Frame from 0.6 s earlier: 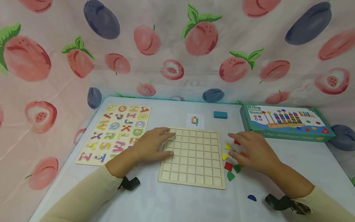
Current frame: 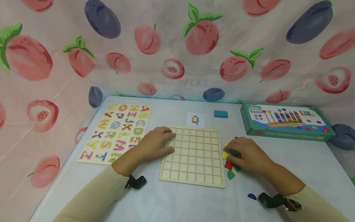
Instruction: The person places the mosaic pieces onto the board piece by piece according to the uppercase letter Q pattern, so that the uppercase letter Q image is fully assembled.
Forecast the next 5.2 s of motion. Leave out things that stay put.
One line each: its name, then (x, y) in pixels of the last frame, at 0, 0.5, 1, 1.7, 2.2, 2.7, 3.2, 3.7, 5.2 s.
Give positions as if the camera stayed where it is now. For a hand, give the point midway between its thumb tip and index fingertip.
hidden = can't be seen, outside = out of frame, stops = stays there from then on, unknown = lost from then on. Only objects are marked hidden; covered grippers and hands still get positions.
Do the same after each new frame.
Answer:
yellow quarter-circle mosaic piece: (225, 155) (225, 155) (225, 156) (226, 154) (225, 153) (225, 151) (218, 145) (203, 140) (186, 137)
left hand: (176, 142) (177, 140) (175, 135) (172, 129) stops
right hand: (226, 155) (225, 155) (225, 156) (225, 156) (225, 154) (225, 153) (217, 146) (203, 140) (186, 138)

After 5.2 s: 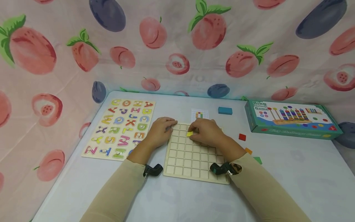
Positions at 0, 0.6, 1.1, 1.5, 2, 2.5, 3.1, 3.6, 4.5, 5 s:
red square mosaic piece: (242, 137) (242, 137) (242, 137) (242, 137) (242, 137) (242, 137) (242, 138) (243, 138) (230, 133) (214, 133)
right hand: (190, 134) (190, 134) (199, 132) (212, 132) (232, 134) (242, 137) (242, 139) (241, 140) (229, 134) (213, 134)

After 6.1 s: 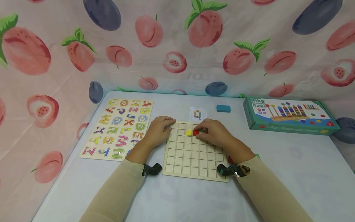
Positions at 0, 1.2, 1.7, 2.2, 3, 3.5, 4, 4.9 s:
right hand: (196, 133) (210, 127) (228, 129) (234, 134) (239, 139) (236, 137) (231, 139) (226, 135)

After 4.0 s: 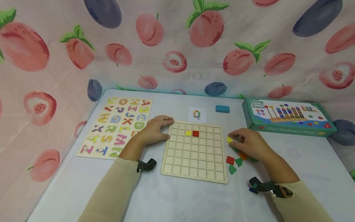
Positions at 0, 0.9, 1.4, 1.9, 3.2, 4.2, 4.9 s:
yellow quarter-circle mosaic piece: (230, 140) (226, 135) (213, 132) (204, 133) stops
right hand: (230, 140) (225, 135) (212, 132) (203, 134) (202, 134) (225, 139) (236, 147)

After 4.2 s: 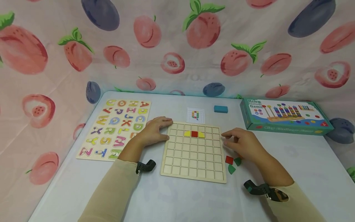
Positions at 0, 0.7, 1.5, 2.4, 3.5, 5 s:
green square mosaic piece: (236, 148) (236, 148) (235, 148) (223, 142) (202, 141) (202, 141)
right hand: (223, 139) (235, 147) (232, 148) (221, 142) (200, 141) (226, 140)

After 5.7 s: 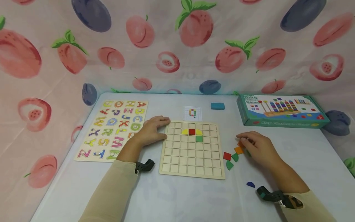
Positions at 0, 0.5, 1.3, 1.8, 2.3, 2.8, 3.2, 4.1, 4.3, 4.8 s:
green square mosaic piece: (250, 153) (250, 153) (251, 155) (248, 151) (235, 145) (217, 142) (207, 143) (199, 145) stops
right hand: (239, 137) (251, 147) (250, 155) (247, 152) (234, 147) (216, 143) (207, 144) (199, 147) stops

